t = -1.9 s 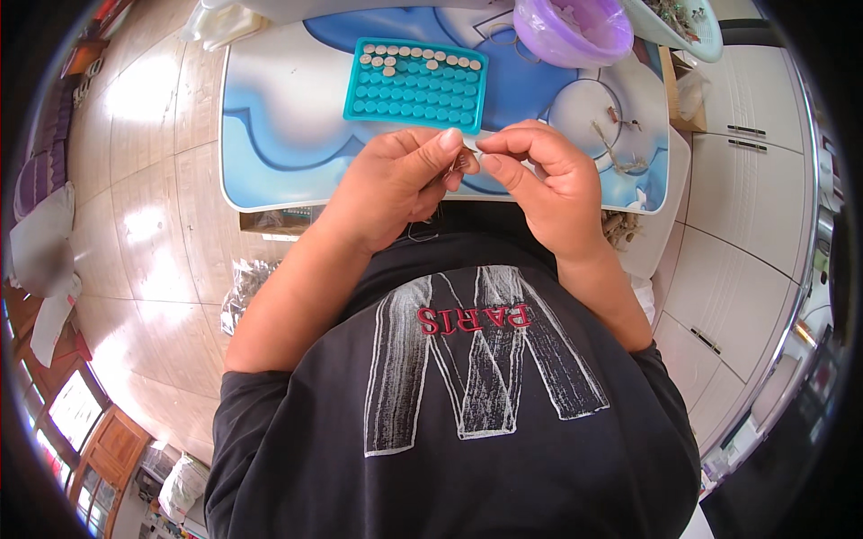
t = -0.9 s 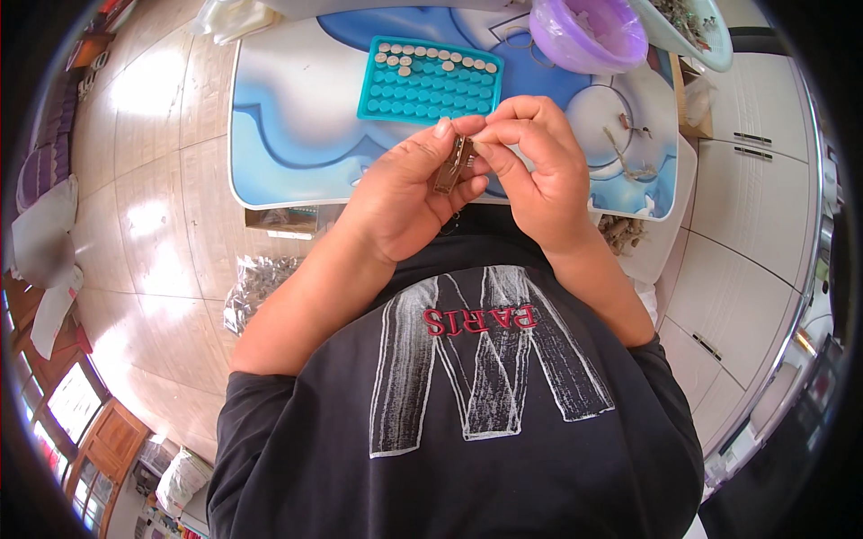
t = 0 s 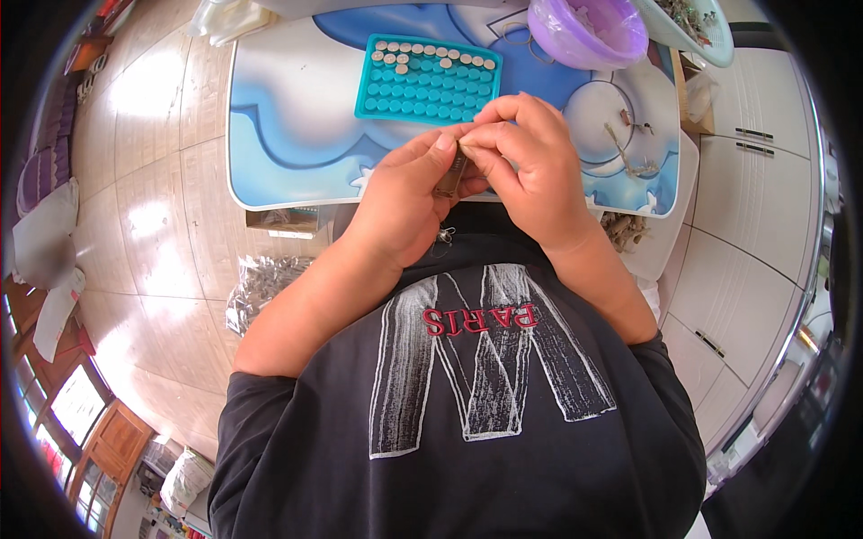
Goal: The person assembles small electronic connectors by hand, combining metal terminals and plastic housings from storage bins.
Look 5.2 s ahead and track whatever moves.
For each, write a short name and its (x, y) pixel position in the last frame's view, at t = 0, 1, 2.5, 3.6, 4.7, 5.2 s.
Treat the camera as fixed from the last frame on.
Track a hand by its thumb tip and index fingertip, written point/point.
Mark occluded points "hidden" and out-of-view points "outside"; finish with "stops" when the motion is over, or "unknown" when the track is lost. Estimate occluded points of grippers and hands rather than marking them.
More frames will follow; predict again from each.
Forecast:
brown plastic battery housing: (453, 172) (443, 136) (428, 146) (425, 134) stops
small circuit board with wire bundle: (460, 151) (434, 120) (429, 125) (425, 112) stops
silver button cell battery: (488, 63) (488, 63) (492, 65) (424, 119) stops
silver button cell battery: (445, 63) (445, 63) (445, 63) (446, 62) (424, 110) (425, 111)
silver button cell battery: (477, 61) (477, 61) (477, 61) hidden (484, 67) (438, 95)
left hand: (444, 132)/(484, 130) (419, 112)/(441, 100) (407, 116)/(430, 111) (404, 107)/(432, 103) stops
right hand: (476, 144)/(482, 141) (469, 172)/(491, 110) (501, 77)/(501, 61) (465, 67)/(463, 54) (492, 73)/(497, 64) (452, 100)/(460, 89)

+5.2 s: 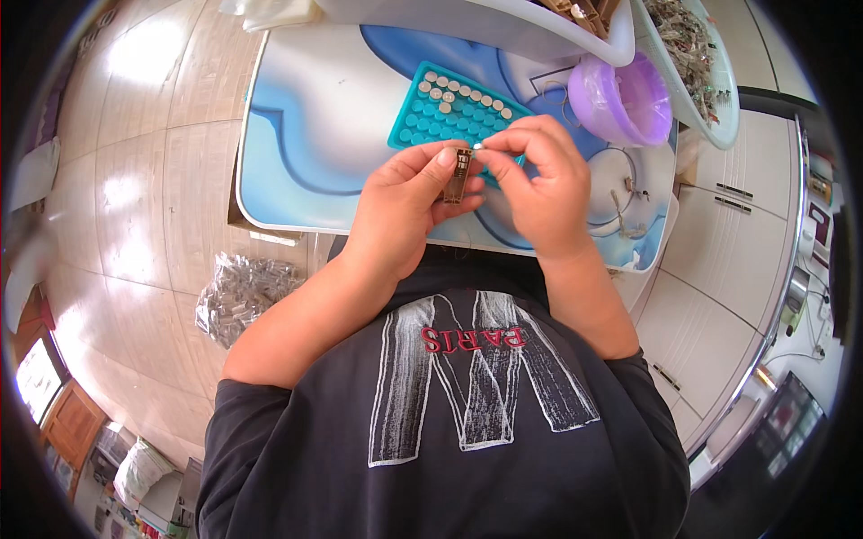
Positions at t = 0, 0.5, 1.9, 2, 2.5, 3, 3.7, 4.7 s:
brown plastic battery housing: (457, 177) (454, 180) (453, 177) (461, 185) (474, 208) (485, 210) stops
brown plastic housing cover: hidden hidden (490, 138) (485, 178) (494, 201) (503, 206) (505, 205) (509, 218)
small circuit board with wire bundle: (462, 155) (458, 158) (457, 153) (465, 161) hidden hidden hidden (493, 182)
silver button cell battery: (477, 146) (460, 158) (457, 155) (465, 163) hidden hidden hidden hidden
left hand: (445, 148)/(466, 148) (444, 149)/(466, 149) (439, 152)/(464, 141) (450, 155)/(472, 148) (475, 176)/(487, 175) (489, 179)/(500, 181) (488, 182)/(501, 180) (479, 173)/(502, 168)
right hand: (488, 152)/(499, 144) (471, 165)/(481, 158) (501, 138)/(500, 113) (495, 174)/(495, 146) (502, 216)/(513, 173) (487, 246)/(514, 174) (497, 238)/(524, 177) (499, 250)/(528, 183)

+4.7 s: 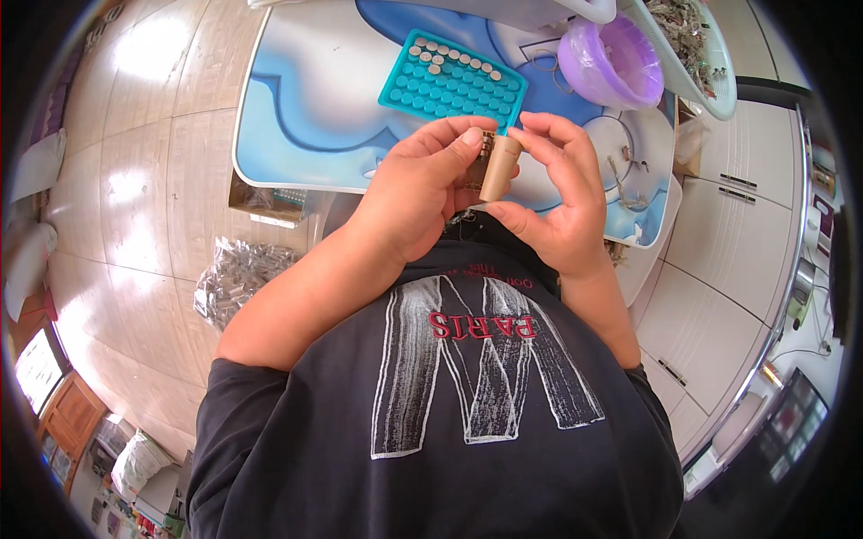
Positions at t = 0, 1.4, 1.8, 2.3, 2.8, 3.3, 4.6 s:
brown plastic battery housing: (477, 160) (496, 156) (511, 159) (520, 165) (507, 180) (506, 180) (496, 171)
brown plastic housing cover: (500, 168) (500, 152) (511, 155) (520, 163) (507, 180) (506, 180) (495, 169)
small white plastic tab: hidden hidden hidden hidden hidden (618, 45) (518, 161)
left hand: (470, 126)/(495, 126) (504, 161)/(493, 123) (501, 174)/(491, 160) (513, 162)/(511, 165) (507, 153)/(523, 156) (507, 155)/(524, 156) (487, 141)/(515, 152)
right hand: (492, 203)/(518, 133) (505, 168)/(508, 127) (539, 156)/(528, 134) (536, 161)/(528, 145) (615, 49)/(610, 42) (621, 48)/(621, 47) (532, 174)/(535, 163)

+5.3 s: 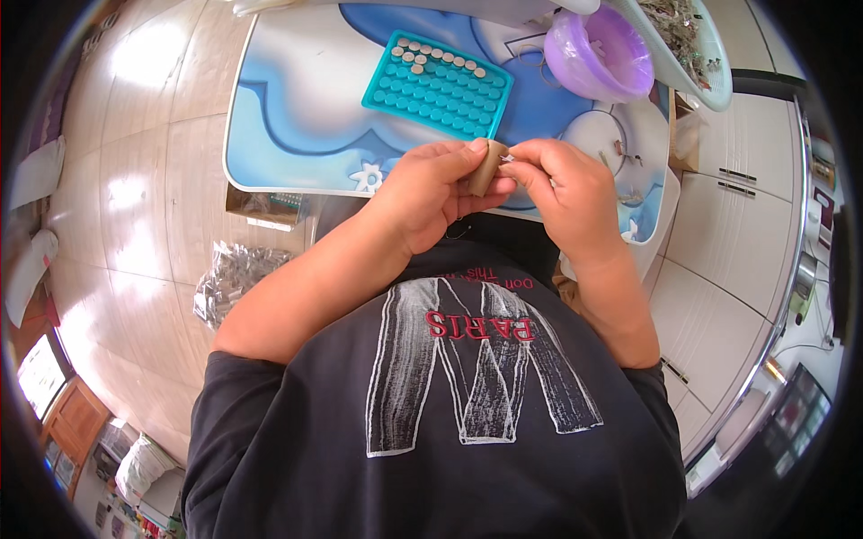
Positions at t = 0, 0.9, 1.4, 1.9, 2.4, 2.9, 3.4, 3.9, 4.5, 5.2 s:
brown plastic battery housing: (487, 170) (486, 169) (484, 165) (526, 200) (683, 272) hidden hidden hidden hidden hidden
brown plastic housing cover: (485, 168) (485, 168) (484, 164) (526, 199) (683, 272) hidden hidden hidden hidden hidden
small circuit board with wire bundle: (638, 159) (638, 159) (638, 159) (638, 159) (638, 159) (638, 159) (640, 163) (596, 158) (606, 153) (622, 153)
small reddish-brown component: (619, 147) (619, 147) (619, 147) (619, 147) (619, 147) (619, 147) hidden hidden (598, 153) (597, 153)
left hand: (476, 140)/(504, 157) (476, 139)/(504, 156) (476, 137)/(505, 152) (520, 201)/(517, 204) outside unknown
right hand: (515, 167)/(523, 162) (512, 165)/(519, 160) (518, 158)/(512, 147) (552, 185)/(538, 184) (698, 271)/(688, 269) (670, 227)/(670, 225) (642, 175)/(647, 176) (592, 192)/(601, 187) (610, 162)/(614, 152) (626, 162)/(629, 152)

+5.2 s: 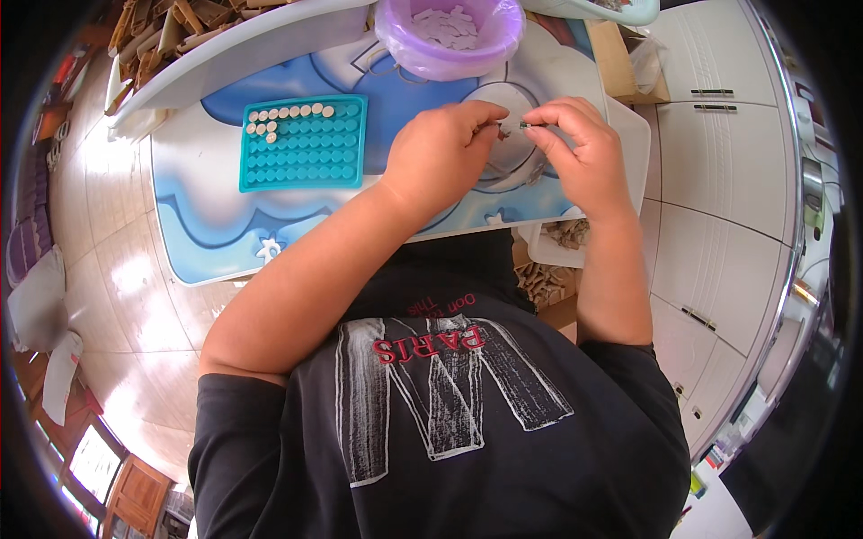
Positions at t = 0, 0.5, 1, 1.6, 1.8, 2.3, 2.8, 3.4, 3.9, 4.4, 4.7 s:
brown plastic battery housing: hidden hidden (347, 207) (342, 218) (350, 219) (353, 214) (351, 214) (331, 199) stops
small circuit board with wire bundle: (523, 125) (483, 168) (405, 185) (369, 205) (352, 200) (354, 195) (351, 189) (326, 179) (324, 178) (329, 178) (334, 179)
left hand: (488, 133)/(495, 112) (460, 168)/(473, 180) (382, 186)/(400, 193) (323, 181)/(355, 173) (325, 185)/(363, 169) (326, 183)/(371, 167) (329, 186)/(357, 175) (306, 178)/(328, 158) (300, 179)/(324, 160) (306, 180)/(326, 163) (306, 183)/(329, 164)
right hand: (535, 132)/(535, 119) (487, 172)/(499, 147) (422, 184)/(425, 176) (385, 199)/(386, 192) (368, 201)/(368, 194) (366, 191)/(370, 188) (358, 210)/(362, 204) (359, 228)/(348, 219) (347, 233)/(339, 221) (341, 221)/(336, 205) (334, 196)/(334, 183)

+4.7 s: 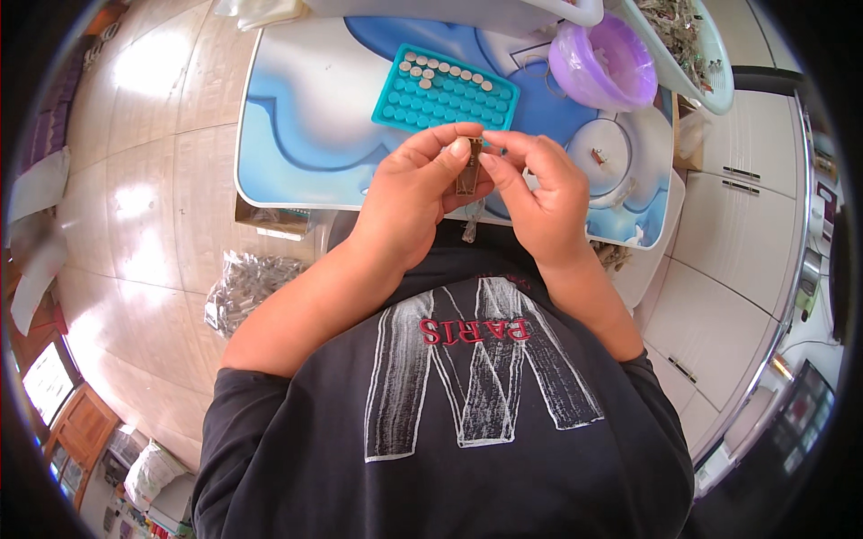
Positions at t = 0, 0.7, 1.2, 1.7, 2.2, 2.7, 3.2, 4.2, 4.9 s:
brown plastic battery housing: (468, 167) (425, 141) (422, 137) (425, 135) (425, 136) (425, 136) (423, 137) (420, 139) (454, 171)
small circuit board with wire bundle: (475, 147) (427, 121) (423, 117) (427, 116) (427, 115) (427, 114) (421, 118) (419, 119) (459, 148)
brown plastic housing cover: hidden hidden hidden hidden hidden hidden hidden outside (477, 161)
silver button cell battery: (487, 85) (486, 94) (425, 123) (427, 127) (428, 126) (428, 126) hidden hidden hidden
silver button cell battery: (477, 78) (477, 78) (477, 78) (462, 95) (428, 119) (427, 119) hidden hidden hidden
silver button cell battery: (425, 84) (425, 84) (425, 84) (425, 84) (425, 84) (432, 98) (418, 117) hidden hidden
left hand: (458, 139)/(476, 131) (413, 119)/(433, 113) (413, 117)/(432, 107) (410, 114)/(433, 106) (412, 115)/(434, 106) (412, 115)/(433, 107) (411, 114)/(431, 107) (412, 116)/(434, 110) (455, 142)/(474, 146)
right hand: (486, 161)/(490, 150) (489, 100)/(495, 95) (445, 132)/(444, 119) (473, 101)/(478, 94) (448, 107)/(444, 94) (444, 102)/(451, 93) (432, 121)/(438, 113) outside (484, 179)/(494, 133)

